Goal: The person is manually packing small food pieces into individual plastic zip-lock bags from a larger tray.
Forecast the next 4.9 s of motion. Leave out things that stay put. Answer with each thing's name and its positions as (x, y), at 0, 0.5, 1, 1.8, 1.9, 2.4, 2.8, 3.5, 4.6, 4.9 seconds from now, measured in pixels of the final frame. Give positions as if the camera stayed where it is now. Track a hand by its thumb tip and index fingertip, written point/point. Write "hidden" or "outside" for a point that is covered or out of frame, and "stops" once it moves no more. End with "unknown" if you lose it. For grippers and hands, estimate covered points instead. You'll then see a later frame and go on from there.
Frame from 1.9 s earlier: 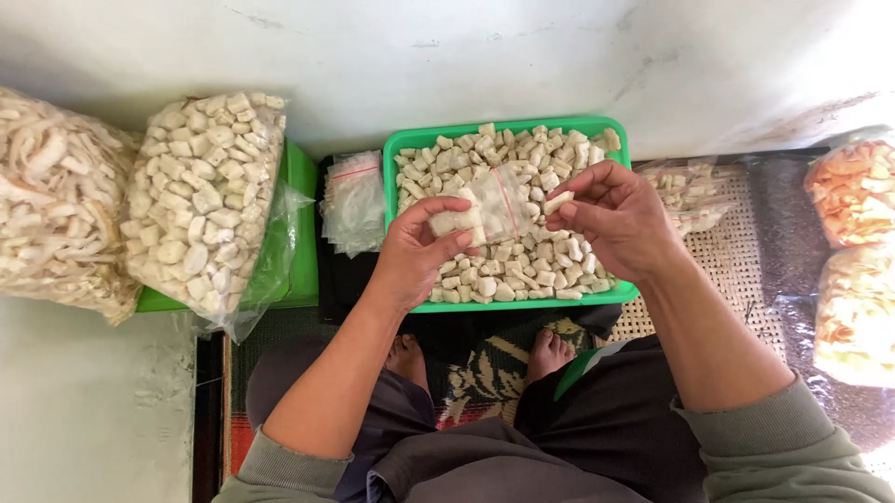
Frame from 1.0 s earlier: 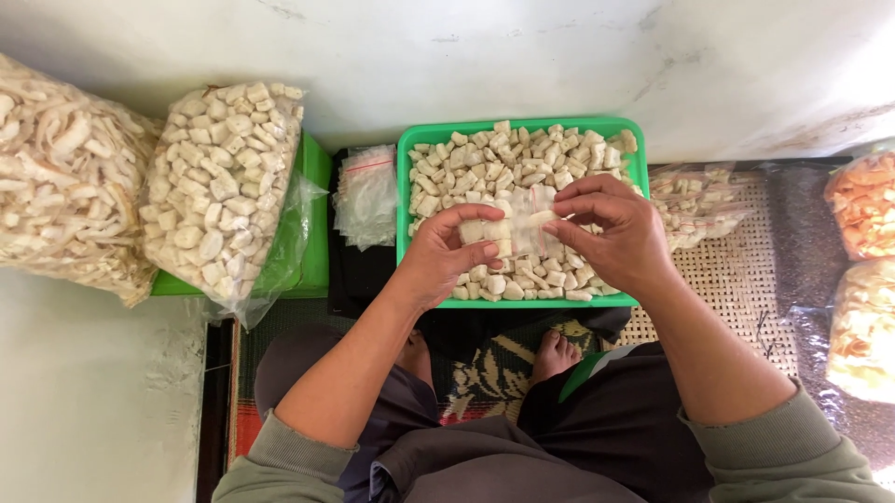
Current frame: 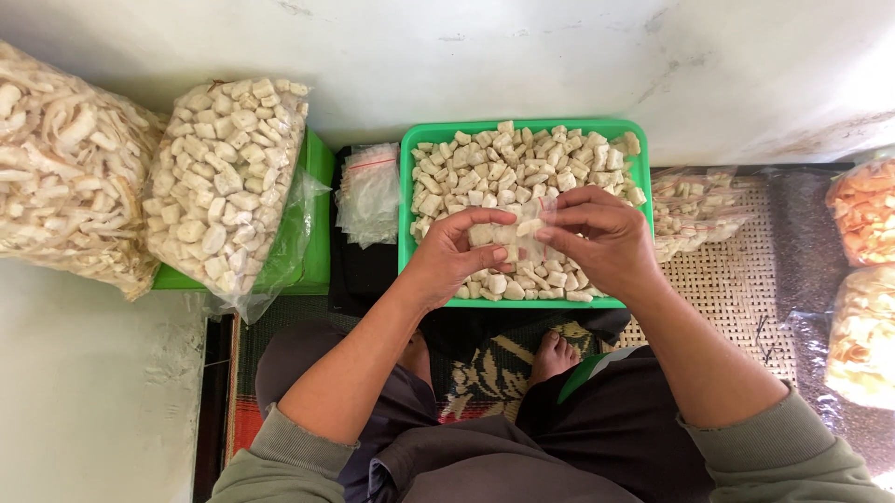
slim cream-colored food piece: (529, 228) (514, 234) (514, 227) (507, 225) (505, 226) (501, 228) (500, 229) (494, 230) hidden hidden
left hand: (506, 256)/(509, 222) (507, 261)/(507, 221) (506, 258)/(492, 184) (503, 253)/(489, 191) (501, 252)/(487, 189) (498, 252)/(486, 189) (498, 253)/(486, 189) (500, 251)/(490, 191) (495, 245)/(493, 196) (481, 224)/(496, 203)
right hand: (542, 235)/(551, 217) (523, 239)/(532, 228) (530, 228)/(533, 222) (528, 238)/(535, 227) (530, 240)/(535, 229) (522, 238)/(526, 229) (520, 238)/(526, 234) (536, 231)/(517, 235) (539, 235)/(507, 236) (536, 236)/(502, 232)

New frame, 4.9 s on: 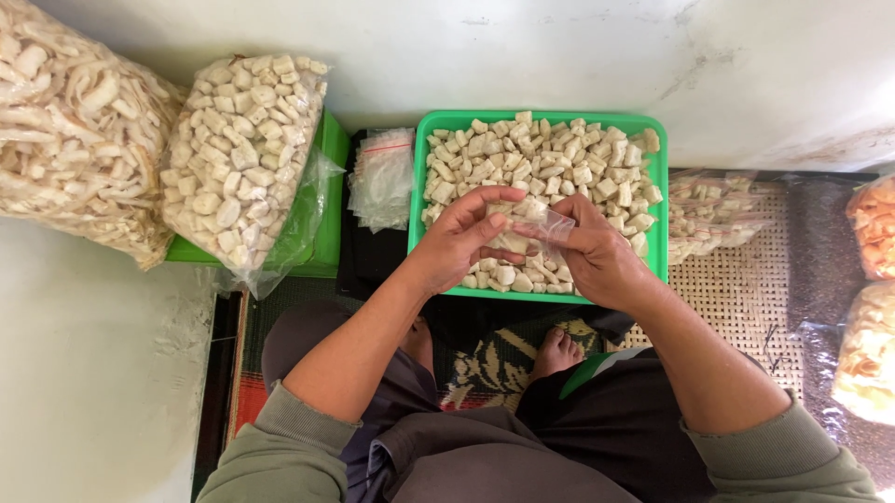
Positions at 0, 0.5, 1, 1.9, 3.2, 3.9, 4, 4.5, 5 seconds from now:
small zip-lock bag with red stripe: (527, 224) (530, 224) (522, 208) (523, 201) (518, 197) stops
left hand: (502, 217)/(518, 196) (505, 215)/(517, 195) (492, 205)/(499, 179) (490, 199)/(494, 169) (488, 196)/(492, 167) stops
right hand: (557, 232)/(523, 226) (556, 235)/(526, 229) (650, 197)/(636, 181) (602, 204)/(597, 206) (582, 214)/(583, 200) (608, 211)/(608, 203) (609, 208)/(610, 198) (582, 205)/(585, 197) (579, 208)/(585, 196)

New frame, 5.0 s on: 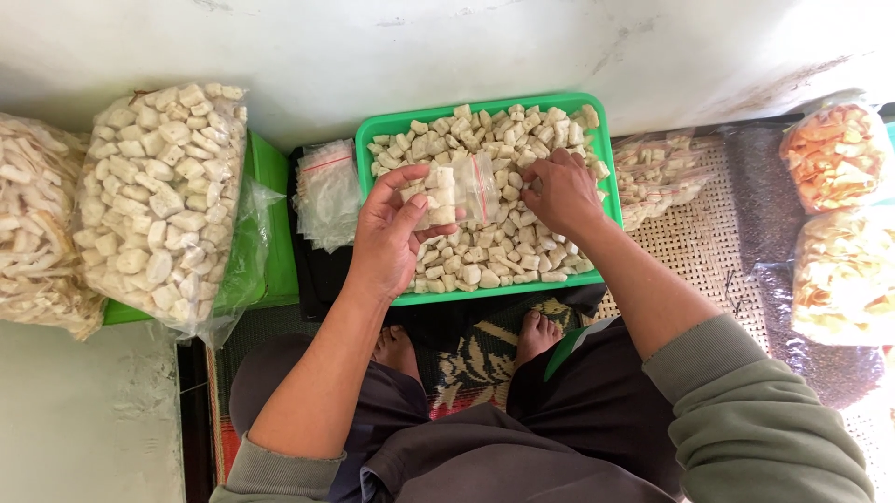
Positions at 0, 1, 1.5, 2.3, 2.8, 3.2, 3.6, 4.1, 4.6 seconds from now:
small cream-colored food piece: hidden hidden hidden hidden hidden hidden hidden (521, 183) (508, 200)
left hand: (423, 197)/(420, 167) (423, 195)/(421, 165) (423, 194)/(421, 164) (425, 194)/(422, 164) (428, 195)/(426, 167) (425, 197)/(424, 169) (426, 197)/(424, 169) (424, 196)/(424, 167) (436, 205)/(438, 179)
right hand: (525, 194)/(529, 182) (517, 213)/(519, 204) (529, 206)/(528, 204) (533, 200)/(525, 196) (519, 212)/(520, 206) (524, 213)/(520, 205) (522, 210)/(519, 208) (533, 195)/(533, 183) (518, 210)/(523, 199)

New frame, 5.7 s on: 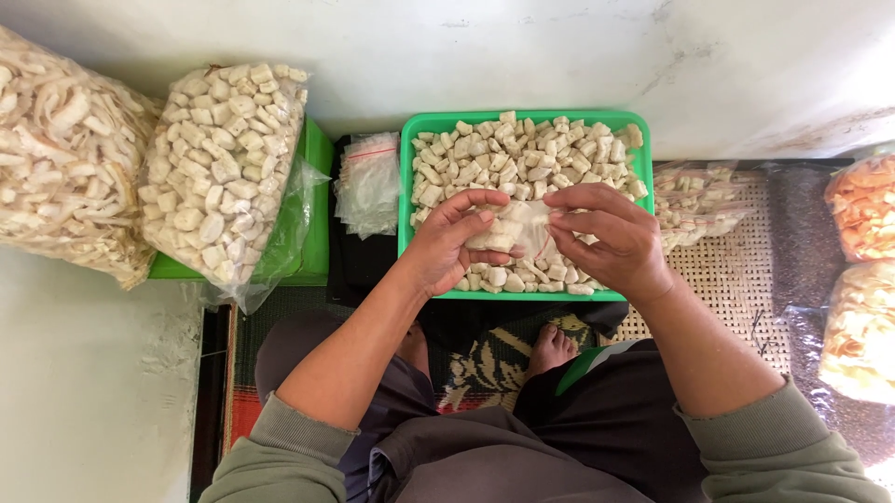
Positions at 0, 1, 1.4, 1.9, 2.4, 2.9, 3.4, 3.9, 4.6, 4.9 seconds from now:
left hand: (489, 214)/(502, 198) (486, 215)/(499, 200) (495, 224)/(508, 208) (498, 227)/(509, 210) (499, 230)/(509, 211) (499, 235)/(505, 214) (505, 240)/(506, 198) (509, 243)/(504, 198) (503, 233)/(501, 204) (506, 234)/(506, 202)
right hand: (549, 219)/(552, 223) (553, 230)/(558, 241) (537, 229)/(539, 238) (526, 234)/(533, 241) (527, 232)/(530, 237) (526, 236)/(533, 239) (535, 224)/(541, 237) (537, 220)/(542, 233) (558, 226)/(529, 237) (557, 223)/(525, 233)

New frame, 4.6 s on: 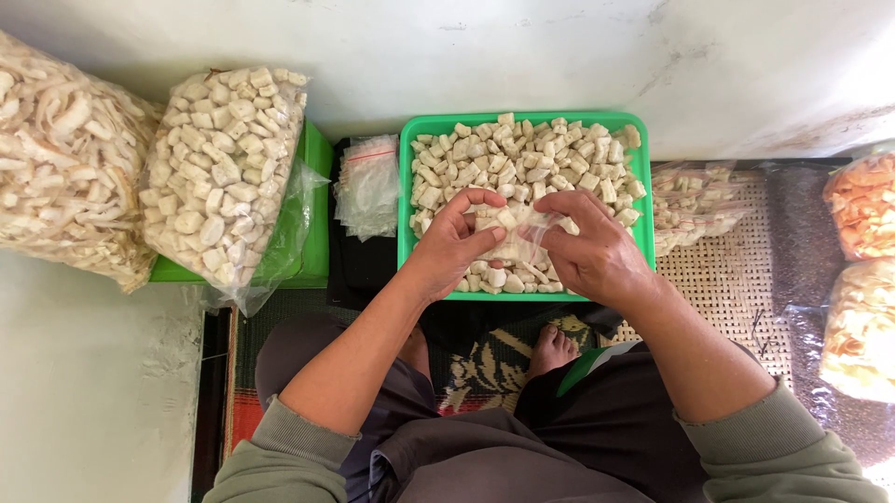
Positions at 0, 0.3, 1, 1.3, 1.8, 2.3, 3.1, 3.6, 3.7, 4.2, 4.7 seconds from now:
small zip-lock bag with red stripe: (516, 232) (516, 231) (516, 231) (513, 219) (505, 211) (511, 215) (503, 202) stops
left hand: (502, 232)/(499, 203) (505, 234)/(504, 201) (502, 230)/(507, 198) (493, 220)/(499, 191) (491, 211)/(491, 187) (492, 209)/(496, 190) (470, 199)/(473, 176) (476, 201)/(479, 177) stops
right hand: (556, 225)/(527, 236) (555, 222)/(523, 232) (552, 224)/(519, 224) (541, 244)/(533, 223) (534, 227)/(527, 231) (526, 234)/(521, 233) (590, 210)/(587, 208) (623, 202)/(616, 201) (626, 200)/(620, 200) (647, 186)/(641, 183) (646, 165)/(645, 158)

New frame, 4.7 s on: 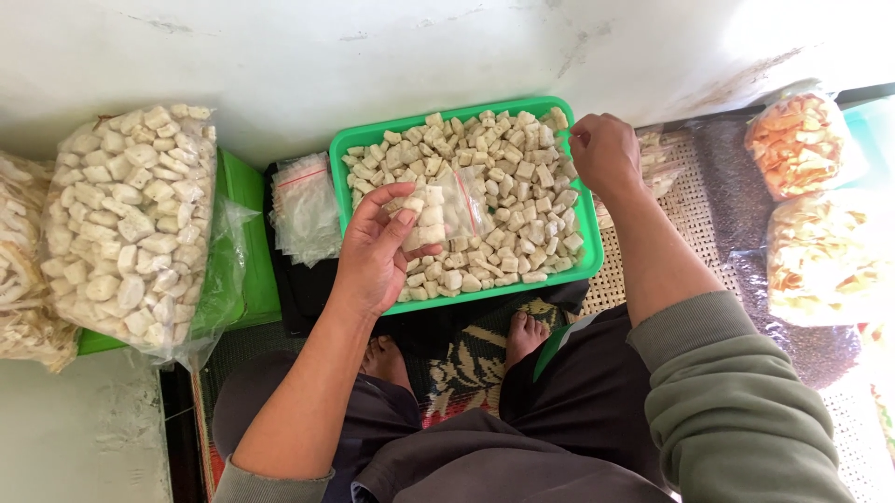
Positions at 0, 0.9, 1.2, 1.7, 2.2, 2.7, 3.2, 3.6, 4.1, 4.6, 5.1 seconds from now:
small cream-colored food piece: hidden hidden hidden hidden hidden hidden hidden hidden hidden (490, 199) (476, 211)
right hand: (574, 143)/(573, 137) (504, 243)/(504, 242) (497, 232)/(496, 225) (493, 220)/(495, 207) (483, 223)/(488, 205) (485, 202)/(493, 191) (470, 233)/(483, 219) (464, 240)/(475, 230) (487, 219)/(477, 214) (496, 209)/(494, 190) (485, 222)/(483, 198)

